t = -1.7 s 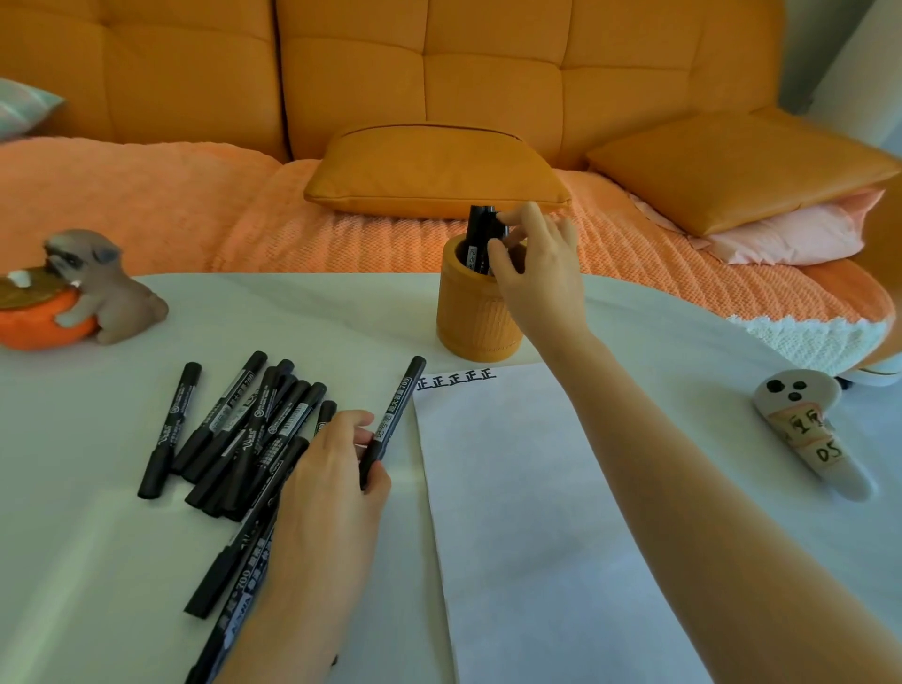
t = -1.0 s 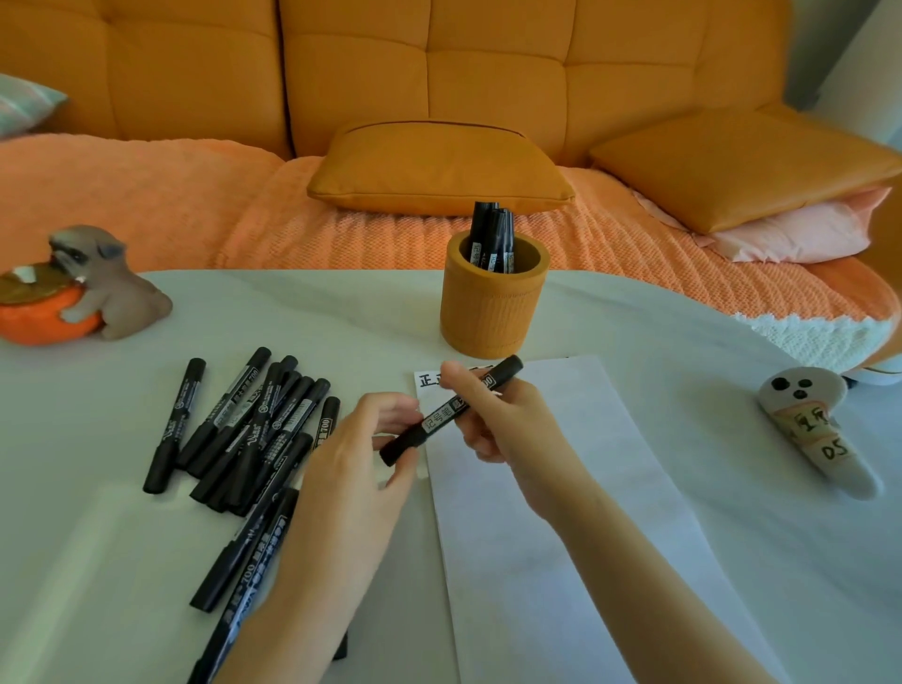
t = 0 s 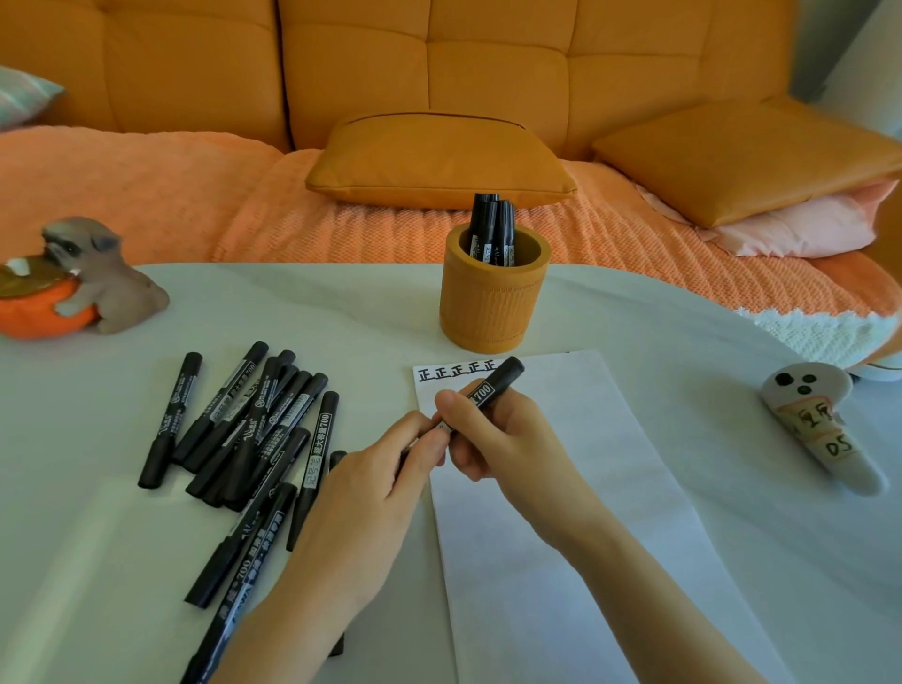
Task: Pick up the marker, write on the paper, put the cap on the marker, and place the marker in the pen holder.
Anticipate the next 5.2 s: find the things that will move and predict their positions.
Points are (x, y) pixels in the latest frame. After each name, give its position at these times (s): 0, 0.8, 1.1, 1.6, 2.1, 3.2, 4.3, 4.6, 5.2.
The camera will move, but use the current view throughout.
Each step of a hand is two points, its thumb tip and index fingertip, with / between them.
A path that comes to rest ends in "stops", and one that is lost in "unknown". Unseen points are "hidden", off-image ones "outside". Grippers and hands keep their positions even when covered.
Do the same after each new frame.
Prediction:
black marker: (465, 406) (550, 355) (581, 342) (567, 340) (565, 344) (567, 344) (568, 345) (570, 345) (563, 346)
black marker cap: (417, 446) (414, 450) (428, 475) (432, 483) stops
left hand: (446, 437)/(440, 464) (428, 442)/(446, 421) (464, 476)/(454, 449) (463, 485)/(459, 467) stops
right hand: (440, 391)/(441, 442) (515, 340)/(528, 359) (555, 328)/(546, 342) (530, 329)/(534, 356) (529, 332)/(533, 355) (533, 331)/(536, 353) (533, 338)/(538, 361) (536, 338)/(541, 359) (527, 339)/(531, 361)

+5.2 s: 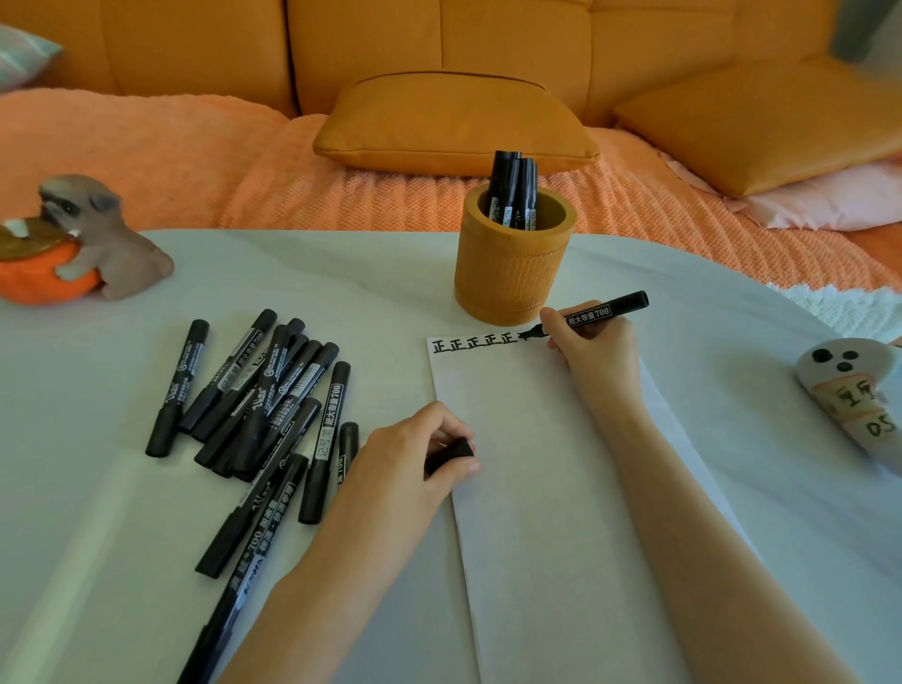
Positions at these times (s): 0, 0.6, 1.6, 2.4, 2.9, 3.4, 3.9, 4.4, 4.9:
black marker: (586, 317) (591, 317) (601, 317) (581, 356) (522, 386) (511, 388) (466, 378) (502, 341) (587, 193)
black marker cap: (448, 456) (448, 455) (448, 454) (457, 422) (459, 423) (446, 424) (414, 409) (476, 317) (626, 140)
left hand: (480, 457)/(479, 440) (480, 457)/(479, 438) (481, 458)/(478, 440) (494, 430)/(469, 406) (498, 433)/(470, 414) (483, 432)/(464, 420) (451, 389)/(451, 402) (410, 376)/(423, 411) (367, 426)/(359, 397)
right hand: (548, 309)/(552, 333) (553, 316)/(554, 331) (564, 317)/(565, 332) (542, 329)/(551, 358) (492, 365)/(502, 393) (481, 370)/(505, 416) (472, 390)/(478, 366) (486, 356)/(498, 345) (581, 183)/(617, 145)

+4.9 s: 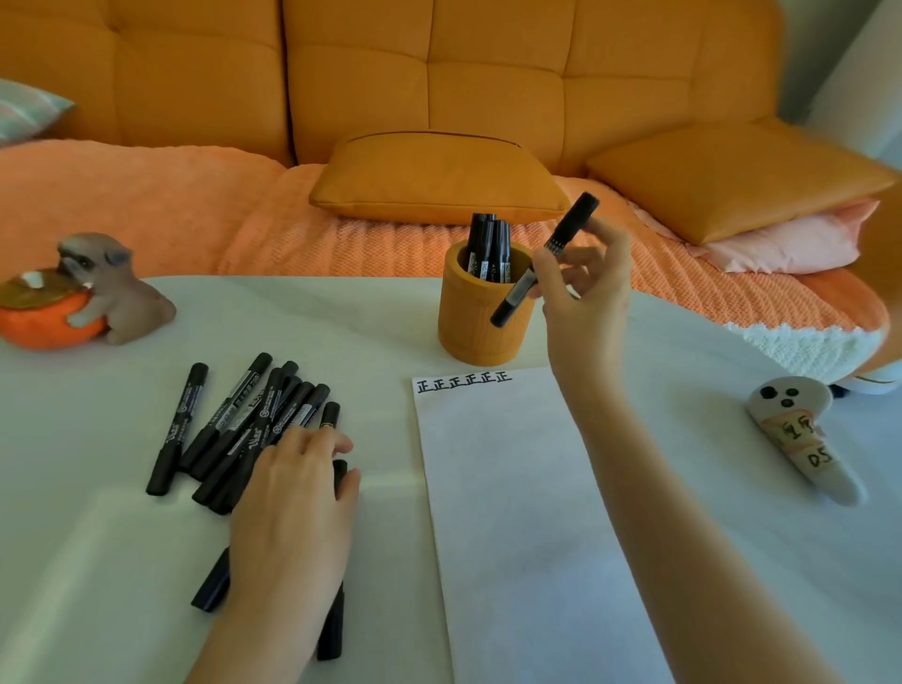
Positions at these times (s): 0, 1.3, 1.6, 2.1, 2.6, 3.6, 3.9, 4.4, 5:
black marker: (544, 261) (512, 254) stops
black marker: (335, 556) (346, 544) (370, 513) (405, 494) (437, 428) (456, 422) (560, 358) (579, 356) (572, 360)
black marker cap: (574, 220) (516, 236) stops
black marker cap: (331, 628) (331, 627) (359, 580) (389, 556) (394, 474) (400, 473) (409, 461) (428, 497) (426, 496)
left hand: (355, 463)/(348, 435) (373, 463)/(374, 430) (390, 440)/(383, 406) (428, 431)/(411, 392) (431, 445)/(439, 461) (447, 446)/(449, 450) (424, 456)/(441, 431) (458, 505)/(457, 484) (453, 505)/(456, 485)
right hand: (542, 248)/(571, 218) (509, 262)/(519, 208) (457, 348)/(441, 369) (416, 416)/(419, 466) (454, 388)/(447, 405) (433, 402)/(458, 401) (542, 338)/(521, 343) (548, 344)/(544, 353) (543, 349)/(542, 365)

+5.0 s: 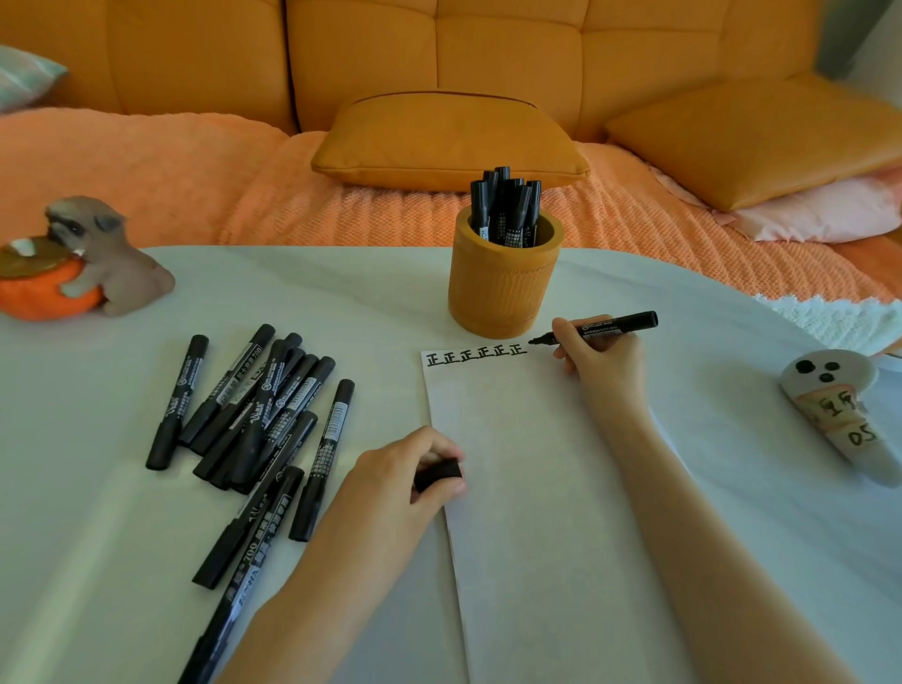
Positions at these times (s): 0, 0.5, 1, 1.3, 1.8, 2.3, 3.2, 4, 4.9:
black marker cap: (437, 474) (438, 473) (438, 472) (438, 472) (439, 473) (440, 472) (440, 472) (440, 472) (436, 427)
left hand: (466, 483)/(468, 463) (466, 482)/(468, 462) (466, 482)/(468, 461) (467, 480)/(469, 460) (467, 480)/(469, 461) (468, 478)/(470, 458) (468, 475)/(470, 457) (467, 474)/(469, 457) (467, 434)/(459, 405)

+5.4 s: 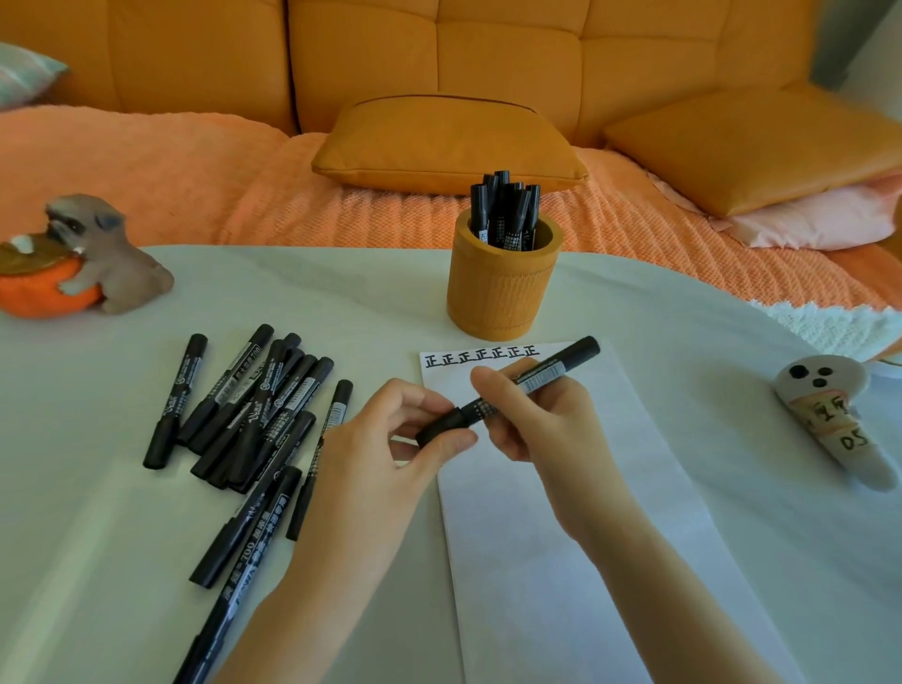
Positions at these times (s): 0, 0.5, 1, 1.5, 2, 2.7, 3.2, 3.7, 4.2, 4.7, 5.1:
black marker: (510, 391) (497, 397) (471, 384) (455, 407) (513, 320) (539, 175) (533, 218) stops
black marker: (320, 457) (320, 457) (320, 457) (320, 457) (326, 457) (332, 457) (351, 442) (431, 403) (454, 394) (462, 394) (504, 373)
black marker cap: (441, 427) (434, 434) (414, 420) (404, 425) (520, 282) (552, 140) (539, 198) stops
black marker cap: (299, 511) (299, 511) hidden hidden hidden hidden hidden (395, 445) (407, 427) (410, 442) (414, 437)
left hand: (475, 435)/(456, 414) (470, 440)/(457, 433) (450, 411)/(454, 407) (449, 402)/(443, 428) (398, 397)/(393, 412) (354, 447)/(346, 395) (361, 441)/(357, 395) (436, 426)/(436, 379) (436, 423)/(434, 437) (456, 429)/(445, 437) (445, 417)/(451, 421)
right hand: (476, 370)/(492, 407) (463, 384)/(481, 424) (477, 343)/(477, 424) (444, 416)/(442, 400) (501, 322)/(511, 313) (533, 181)/(568, 103) (513, 226)/(524, 168) (449, 356)/(449, 394) (473, 352)/(460, 382) (482, 353)/(468, 381) (469, 360)/(477, 382)

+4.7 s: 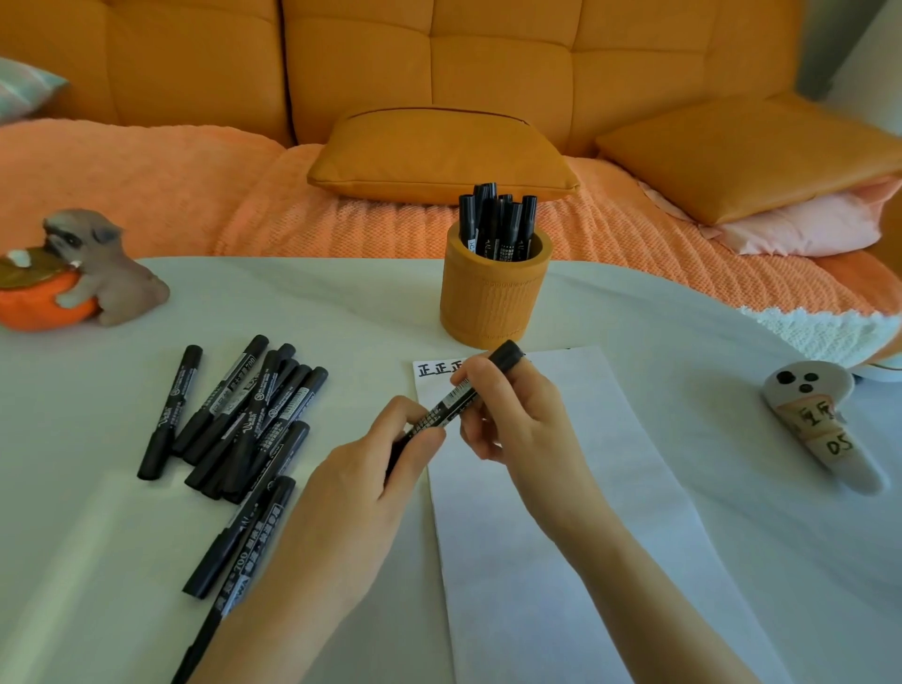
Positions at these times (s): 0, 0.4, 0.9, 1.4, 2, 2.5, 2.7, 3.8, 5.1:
black marker: (451, 403) (493, 382) (611, 331) (598, 337) stops
black marker cap: (399, 451) (403, 447) (422, 471) (424, 482) stops
left hand: (444, 438)/(435, 446) (435, 426)/(441, 430) (460, 471)/(451, 450) (452, 487)/(454, 469) stops
right hand: (471, 363)/(458, 391) (459, 370)/(467, 391) (569, 321)/(570, 331) (563, 327)/(561, 343) (560, 330)/(558, 346) (565, 330)/(563, 348) (566, 330)/(563, 346) (567, 335)/(566, 353) (563, 341)/(564, 354)

